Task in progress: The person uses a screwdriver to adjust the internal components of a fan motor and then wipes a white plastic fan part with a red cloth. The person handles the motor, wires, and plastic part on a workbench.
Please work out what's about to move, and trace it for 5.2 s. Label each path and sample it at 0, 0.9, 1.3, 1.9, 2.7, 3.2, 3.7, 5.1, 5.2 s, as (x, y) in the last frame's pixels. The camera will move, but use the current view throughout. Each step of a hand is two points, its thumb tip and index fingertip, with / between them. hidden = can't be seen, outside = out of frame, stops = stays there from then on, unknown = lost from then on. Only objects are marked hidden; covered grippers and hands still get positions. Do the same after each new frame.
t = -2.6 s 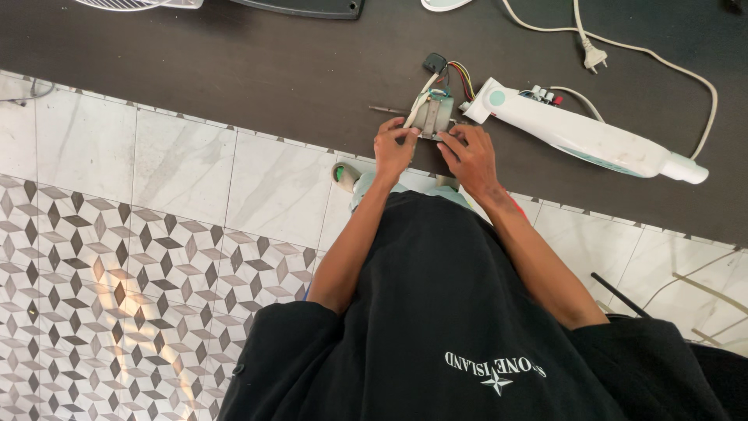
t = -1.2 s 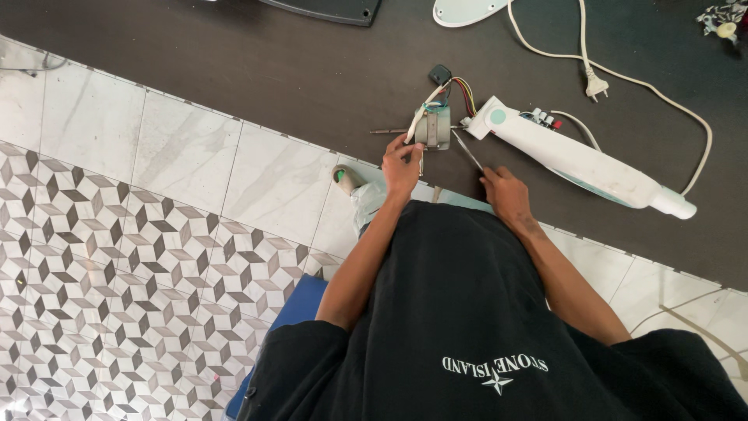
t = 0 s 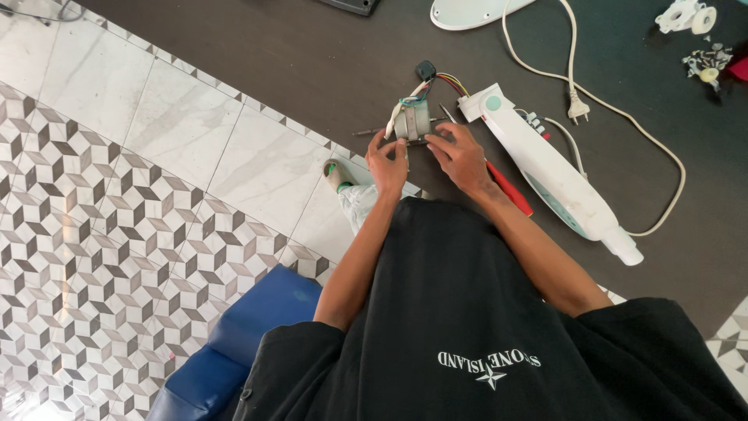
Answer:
small metal screw: hidden (425, 142) (428, 142) (418, 144) (415, 145) (427, 156) (429, 179) (528, 184) (548, 182)
left hand: (404, 143)/(403, 144) (408, 146)/(407, 147) (408, 149)/(408, 149) (415, 149)/(409, 147) (411, 153)/(407, 151) (410, 164)/(403, 165) (419, 173)/(412, 171) (514, 179)/(509, 177) (539, 177)/(533, 176)
right hand: (432, 148)/(429, 138) (433, 147)/(433, 140) (437, 146)/(436, 139) (424, 146)/(422, 141) (427, 138)/(422, 146) (436, 153)/(432, 156) (436, 168)/(439, 177) (533, 186)/(528, 180) (550, 188)/(546, 178)

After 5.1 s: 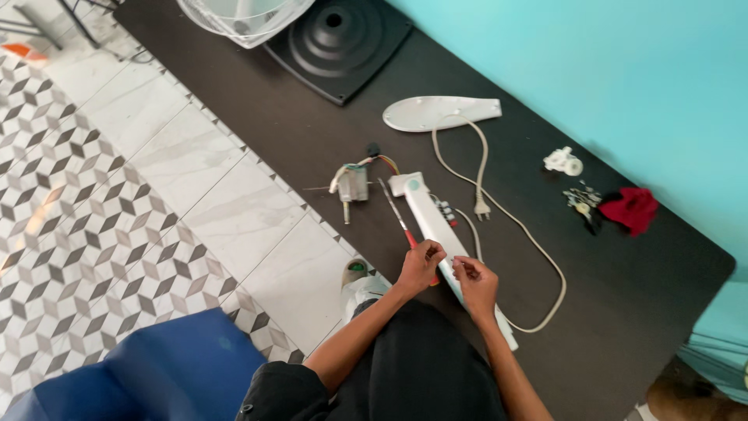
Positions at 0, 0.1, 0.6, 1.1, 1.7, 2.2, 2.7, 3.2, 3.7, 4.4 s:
white fan column with switches and cord: (442, 240) (442, 240) (442, 240) (442, 240) (442, 240) (442, 240) (442, 240) (442, 240) (442, 240) (480, 239)
small metal screw: (452, 260) (469, 261) (542, 265) (624, 264) (610, 236) (609, 233) (624, 223) (620, 209) stops
left hand: (443, 253)/(440, 252) (463, 257)/(459, 255) (523, 261)/(520, 256) (566, 249)/(561, 248) (593, 234)/(591, 230) (592, 234)/(593, 229) (601, 219)/(605, 217) (605, 219)/(604, 216) (527, 261)/(531, 257) (434, 229)/(429, 220)
right hand: (457, 263)/(455, 258) (470, 267)/(469, 259) (535, 273)/(538, 267) (612, 272)/(613, 270) (603, 245)/(606, 241) (605, 254)/(610, 251) (600, 281)/(606, 278) (607, 304)/(614, 302) (575, 292)/(578, 289) (474, 279)/(493, 259)

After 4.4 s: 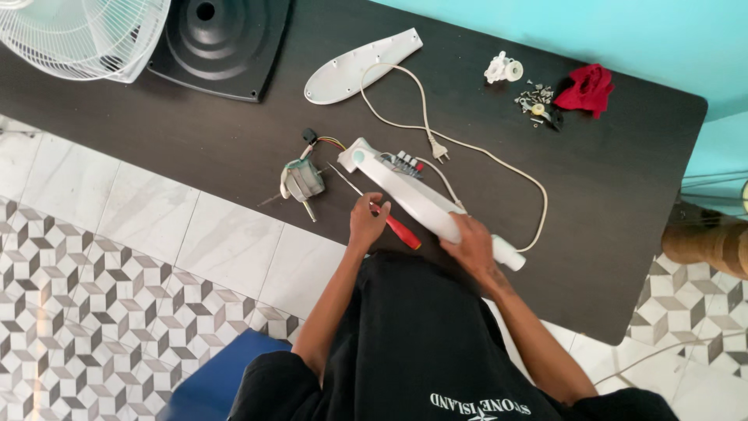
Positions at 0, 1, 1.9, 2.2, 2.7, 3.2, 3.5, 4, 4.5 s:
grey metal fan motor: (303, 180) (299, 174) (308, 155) (307, 152) (299, 147) (302, 146) (308, 148) stops
long red-handled screwdriver: (374, 207) (378, 203) (361, 210) (352, 202) (342, 191) (359, 193) (361, 194) stops
white fan column with switches and cord: (428, 207) (362, 176) stops
left hand: (388, 204)/(379, 197) (308, 193)/(291, 150) (316, 150)/(317, 133) (319, 156)/(323, 133) (280, 152)/(279, 142) (289, 148)/(288, 149) (296, 156)/(290, 145) stops
right hand: (442, 239)/(453, 213) (377, 224)/(389, 205) (370, 229)/(375, 214) (360, 220)/(363, 204) (350, 208)/(352, 190) (368, 209)/(369, 195) (371, 210)/(374, 196) stops

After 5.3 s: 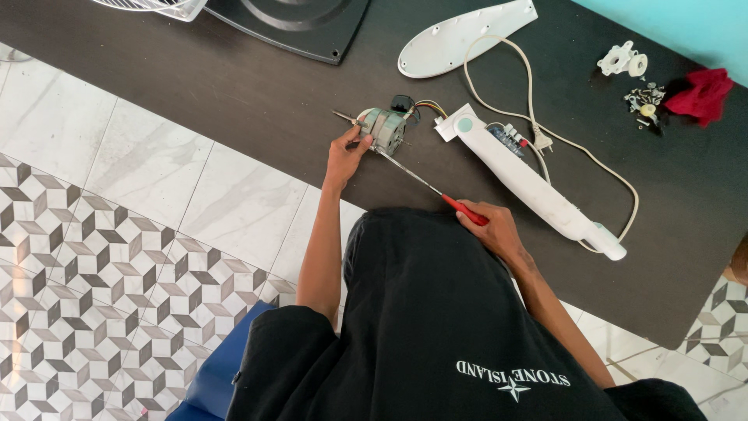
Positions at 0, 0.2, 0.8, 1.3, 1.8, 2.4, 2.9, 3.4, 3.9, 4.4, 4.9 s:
grey metal fan motor: (382, 131) (382, 129) (379, 134) (373, 139) (388, 142) (379, 141) (372, 147) (378, 178) (378, 175) (387, 182) (388, 183)
long red-handled screwdriver: (443, 196) (440, 198) (434, 203) (425, 209) (434, 214) (419, 215) (413, 228) (433, 253) (436, 248) (449, 244) (455, 241)
left hand: (372, 137)/(360, 122) (370, 138)/(359, 125) (370, 142)/(361, 119) (363, 102)/(349, 129) (369, 110)/(364, 134) (371, 136)/(376, 120) (369, 148)/(371, 123) (381, 181)/(375, 163) (394, 186)/(386, 157) (405, 188)/(390, 165) (409, 181)/(387, 163)
right hand: (460, 217)/(462, 201) (458, 218)/(458, 204) (458, 222)/(449, 220) (451, 238)/(441, 238) (455, 245)/(456, 239) (436, 244)/(436, 248) (443, 252)/(427, 258) (459, 283)/(449, 282) (453, 278)/(463, 286) (471, 266)/(475, 265) (475, 270)/(484, 265)

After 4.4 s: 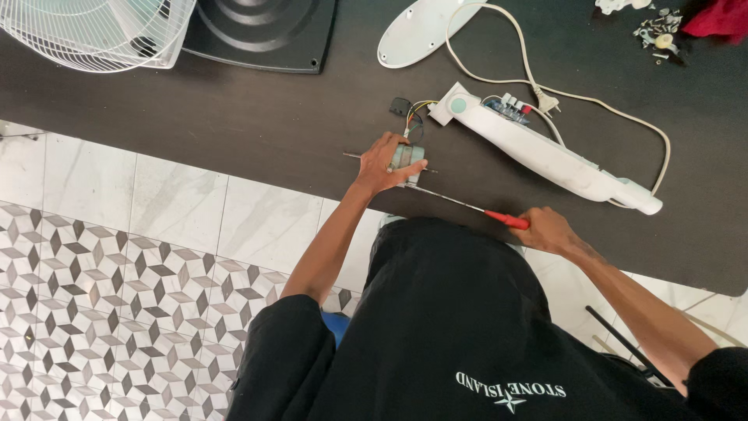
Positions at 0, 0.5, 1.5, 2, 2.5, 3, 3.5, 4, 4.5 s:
grey metal fan motor: (404, 165) (406, 166) (401, 159) (399, 172) (400, 173) (400, 176) (399, 175) (410, 173) (411, 179)
long red-handled screwdriver: (486, 212) (491, 209) (489, 202) (489, 210) (497, 194) (494, 209) (494, 208) (494, 211) (490, 228)
left hand: (423, 167)/(405, 146) (426, 159)/(401, 145) (414, 140)/(403, 152) (418, 158)/(401, 163) (420, 154)/(400, 163) (420, 160)/(399, 156) (415, 159)/(394, 156) (410, 138)/(403, 153) (415, 143)/(405, 158)
right hand: (514, 231)/(519, 229) (519, 235)/(528, 228) (534, 231)/(524, 210) (528, 229)/(515, 222) (546, 219)/(537, 194) (534, 224)/(527, 214) (544, 213)/(524, 224) (533, 222)/(524, 236) (526, 248)/(518, 244)

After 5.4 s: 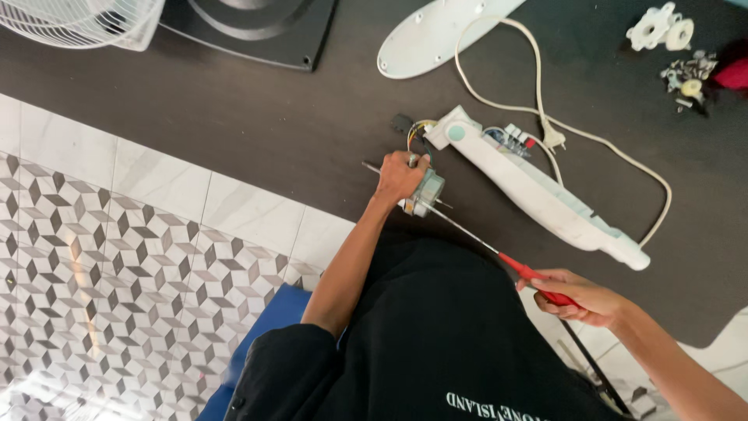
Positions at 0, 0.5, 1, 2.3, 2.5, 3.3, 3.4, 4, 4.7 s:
grey metal fan motor: (422, 191) (419, 190) (424, 192) (429, 188) (429, 187) (433, 186) (433, 186) (437, 190) (445, 181)
long red-handled screwdriver: (499, 254) (500, 249) (512, 244) (525, 229) (516, 238) (513, 244) (512, 244) (516, 241) (517, 194)
left hand: (428, 158)/(423, 167) (426, 154)/(415, 159) (431, 156)/(421, 175) (424, 186)/(426, 156) (421, 181)/(427, 156) (427, 176)/(437, 152) (428, 176)/(436, 152) (428, 186)/(437, 161) (453, 209)/(443, 149)
right hand: (536, 279)/(528, 289) (529, 280)/(531, 280) (545, 277)/(555, 258) (551, 259)/(562, 259) (541, 272)/(554, 275) (537, 275)/(539, 273) (536, 273)/(540, 272) (553, 244)/(558, 258) (537, 230)/(554, 219)

